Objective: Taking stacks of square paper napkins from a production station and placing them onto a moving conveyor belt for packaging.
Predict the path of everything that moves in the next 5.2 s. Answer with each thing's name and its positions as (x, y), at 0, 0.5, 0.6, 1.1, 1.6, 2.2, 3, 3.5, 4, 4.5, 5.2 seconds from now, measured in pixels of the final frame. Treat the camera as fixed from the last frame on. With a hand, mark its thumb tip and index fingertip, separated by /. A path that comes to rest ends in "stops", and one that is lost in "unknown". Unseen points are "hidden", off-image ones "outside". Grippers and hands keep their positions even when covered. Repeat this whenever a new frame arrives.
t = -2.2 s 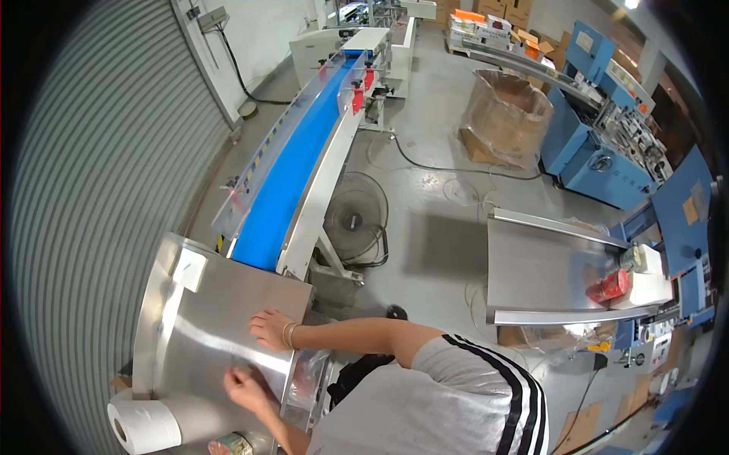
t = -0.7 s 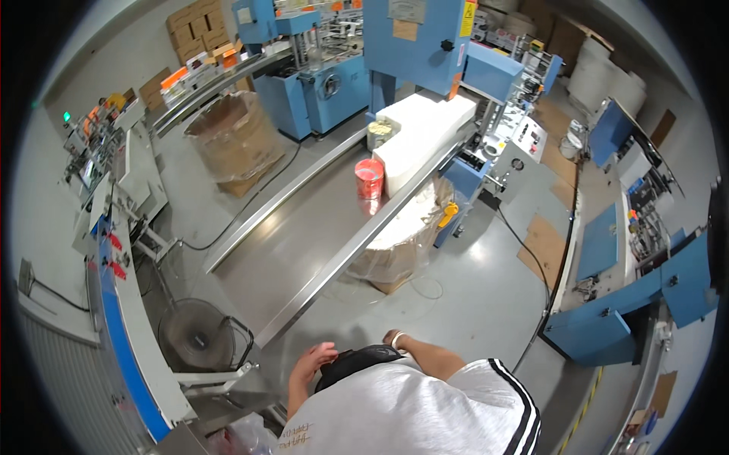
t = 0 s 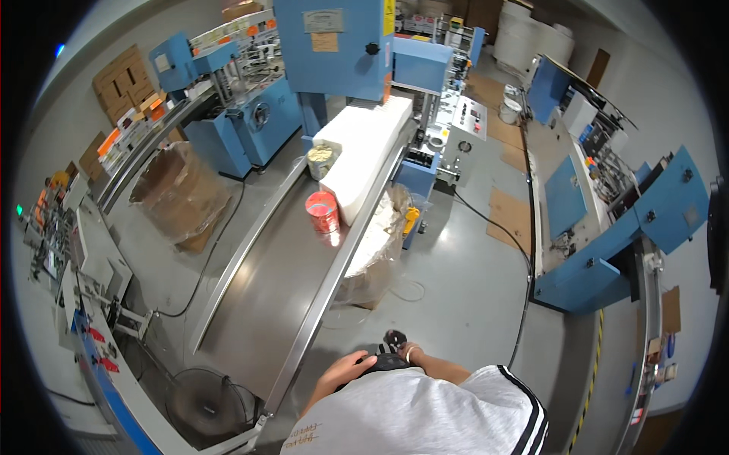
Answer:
red can: (322, 212) (322, 212) (322, 212) (322, 212) (322, 212) (322, 212) (275, 216) (282, 221) stops
left hand: (373, 357)/(367, 355) (388, 308)/(381, 309) (386, 305)/(382, 305) (369, 298)/(366, 298) (335, 286)/(335, 284) (332, 269)/(328, 267) (291, 217)/(278, 203) (363, 229)/(340, 220) (349, 229)/(327, 225) (344, 230)/(325, 225) (346, 223)/(316, 219)
right hand: (397, 352)/(398, 352) (405, 309)/(406, 310) (407, 306)/(410, 308) (411, 305)/(405, 304) (362, 257)/(358, 259) (335, 228)/(332, 223) (346, 217)/(339, 215) (363, 220)/(348, 206) (368, 227)/(361, 220) (358, 250)/(349, 233) (364, 240)/(355, 234)

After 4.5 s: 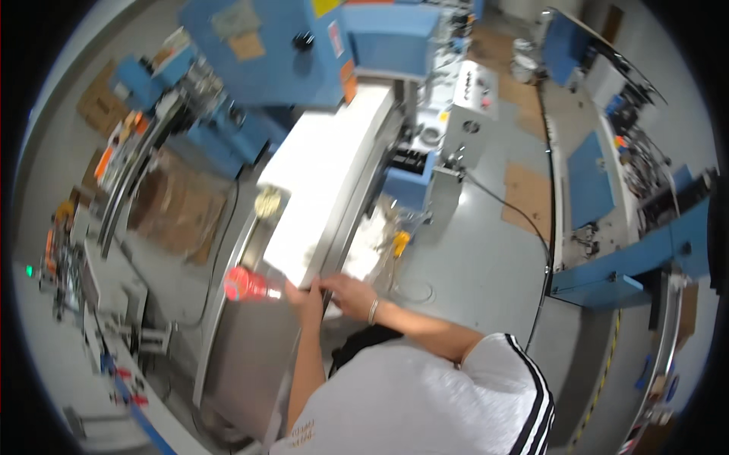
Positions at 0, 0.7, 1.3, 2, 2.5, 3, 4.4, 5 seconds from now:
long row of white napkins: (321, 210) (321, 210) (321, 210) (321, 210) (321, 210) (321, 210) (306, 224) (262, 324)
left hand: (317, 277)/(298, 269) (320, 268)/(288, 262) (322, 276)/(298, 271) (319, 275)/(285, 275) (318, 276)/(283, 275) (318, 276)/(282, 276) (288, 281)/(278, 283) (254, 376)/(247, 377)
right hand: (334, 300)/(321, 285) (340, 288)/(328, 284) (365, 263)/(357, 260) (370, 153)/(373, 129) (373, 144)/(373, 122) (375, 145)/(370, 127) (343, 174)/(354, 162) (283, 267)/(286, 248)

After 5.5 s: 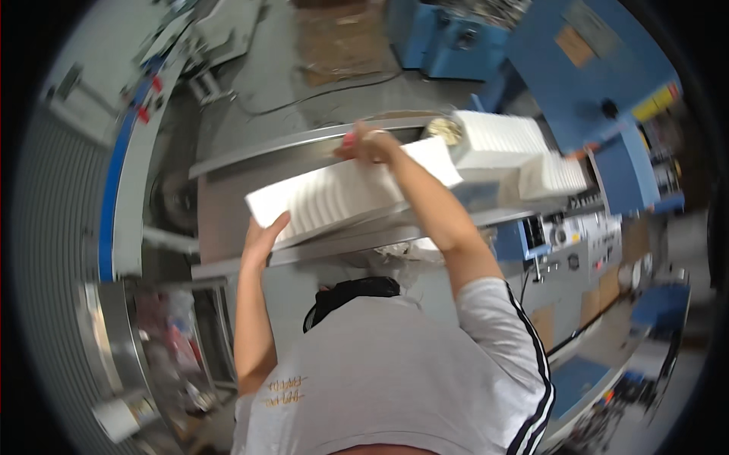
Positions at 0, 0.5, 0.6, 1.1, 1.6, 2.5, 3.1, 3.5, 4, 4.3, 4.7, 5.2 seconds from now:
red can: (352, 142) (509, 151) (514, 165) (514, 184) stops
long row of white napkins: (347, 191) (357, 190) (357, 191) (361, 189) (345, 195) (300, 212) (224, 199) (119, 288) (125, 345) (123, 354) (125, 355) (117, 334)
left hand: (288, 214)/(270, 202) (279, 215)/(260, 202) (278, 215)/(260, 201) (269, 210)/(262, 206) (261, 213)/(263, 212) (233, 220)/(231, 215) (189, 234)/(183, 217) (117, 326)/(110, 314) (130, 379)/(140, 378) (129, 376)/(144, 387) (123, 352)/(142, 353) (105, 282)/(118, 287)
right hand: (344, 155)/(361, 131) (491, 153)/(518, 135) (501, 168)/(521, 151) (469, 148)/(470, 158) (402, 172)/(415, 168) (377, 194)/(387, 181) (307, 169)/(313, 142) (139, 235)/(140, 204) (106, 302)/(111, 291) (99, 330)/(100, 321) (106, 354)/(103, 347) (135, 386)/(135, 394)

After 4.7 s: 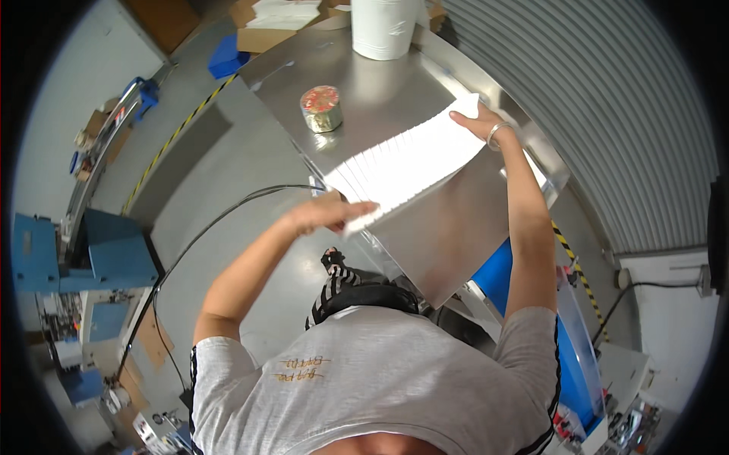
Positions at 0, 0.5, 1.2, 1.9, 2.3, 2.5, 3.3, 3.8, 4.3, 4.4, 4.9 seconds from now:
long row of white napkins: (404, 163) (417, 211) (384, 167) stops
small square napkin stack: hidden hidden hidden (556, 324) (552, 320) (529, 309) (604, 385) stops
small square napkin stack: hidden hidden hidden hidden hidden hidden (504, 292) (577, 371) stops
small square napkin stack: hidden hidden hidden hidden hidden hidden hidden (533, 303) (536, 305) (587, 390) (587, 390)
small square napkin stack: hidden hidden hidden hidden hidden hidden hidden hidden hidden (462, 248) (518, 289)
left hand: (376, 206)/(360, 219) (453, 315)/(453, 284) (459, 288)/(456, 272) (450, 270)/(471, 253) (449, 272)/(470, 260) (451, 265)/(463, 244) (444, 255)/(460, 239) (439, 257)/(458, 251) (428, 245)/(448, 237) (429, 249)/(450, 242) (426, 238)/(444, 230)
right hand: (451, 117)/(472, 109) (342, 150)/(353, 116) (491, 240)/(496, 214) (466, 265)/(479, 239) (469, 273)/(479, 253) (496, 271)/(494, 269) (502, 270)/(500, 270) (465, 269)/(481, 243) (524, 290)/(546, 290) (493, 276)/(517, 258) (525, 288)/(533, 296)

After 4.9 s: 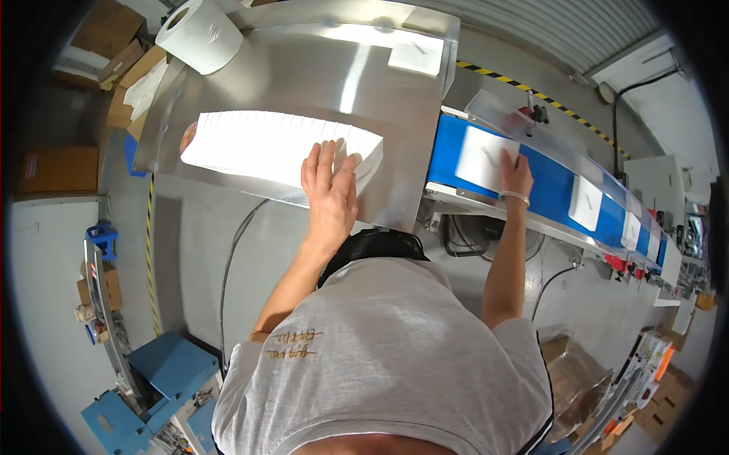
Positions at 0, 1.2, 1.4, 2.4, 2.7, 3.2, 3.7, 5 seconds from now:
small square napkin stack: (486, 159) (577, 200) (577, 200) (577, 200) (577, 200) (577, 200) hidden hidden
small square napkin stack: hidden (373, 166) (440, 152) (550, 180) (550, 180) (550, 180) (550, 180) hidden
small square napkin stack: hidden hidden hidden (336, 153) (469, 149) (634, 234) stops
small square napkin stack: hidden hidden hidden hidden hidden (351, 147) (343, 145) (597, 215)
left hand: (348, 177)/(355, 158) (338, 175)/(343, 149) (329, 170)/(333, 148) (330, 172)/(330, 147) (318, 169)/(322, 149) (324, 173)/(334, 157) (321, 170)/(330, 144) (315, 165)/(324, 147)
right hand: (498, 152)/(514, 155) (389, 166)/(389, 146) (454, 139)/(455, 141) (373, 166)/(371, 142) (489, 143)/(506, 140) (358, 157)/(357, 119) (356, 155)/(359, 123) (465, 148)/(483, 127)

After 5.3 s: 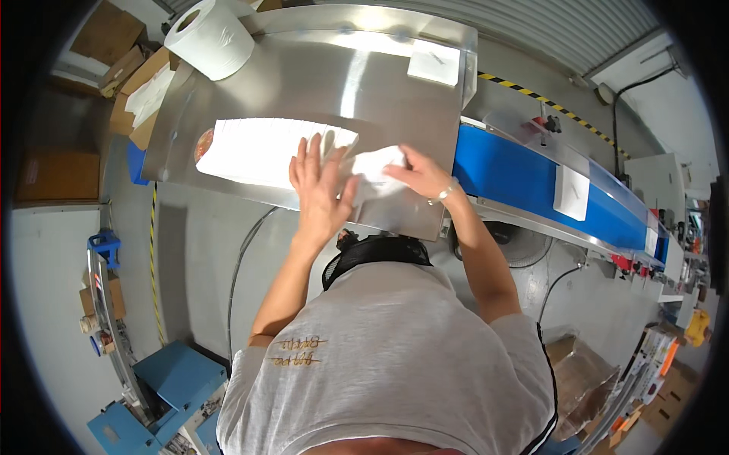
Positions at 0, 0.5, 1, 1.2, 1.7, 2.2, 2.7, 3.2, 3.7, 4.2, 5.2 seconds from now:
small square napkin stack: (377, 173) (584, 205) (584, 205) (584, 205) (584, 205) (584, 205) (584, 205) hidden hidden hidden hidden
small square napkin stack: hidden hidden (321, 170) (399, 165) (609, 221) (609, 221) (609, 221) (609, 221) (609, 221) hidden hidden
small square napkin stack: hidden hidden hidden hidden (347, 160) (456, 157) (599, 208) stops
small square napkin stack: hidden hidden hidden hidden hidden hidden (281, 164) (483, 159) (582, 194) stops
small square napkin stack: hidden hidden hidden hidden hidden hidden hidden hidden (327, 152) (491, 159) (563, 189)
left hand: (342, 179)/(345, 155) (326, 174)/(336, 154) (335, 176)/(340, 152) (316, 168)/(320, 146) (321, 174)/(331, 158) (305, 168)/(308, 148) (316, 173)/(325, 156) (298, 164)/(303, 145) (309, 169)/(312, 150) (287, 158)/(290, 140) (282, 165)/(286, 148)
right hand: (391, 172)/(391, 154) (477, 148)/(497, 130) (372, 169)/(368, 144) (426, 146)/(429, 145) (433, 158)/(440, 129) (474, 147)/(481, 155) (362, 165)/(355, 130) (504, 148)/(517, 148) (345, 159)/(336, 134) (504, 152)/(516, 156) (490, 146)/(514, 138)

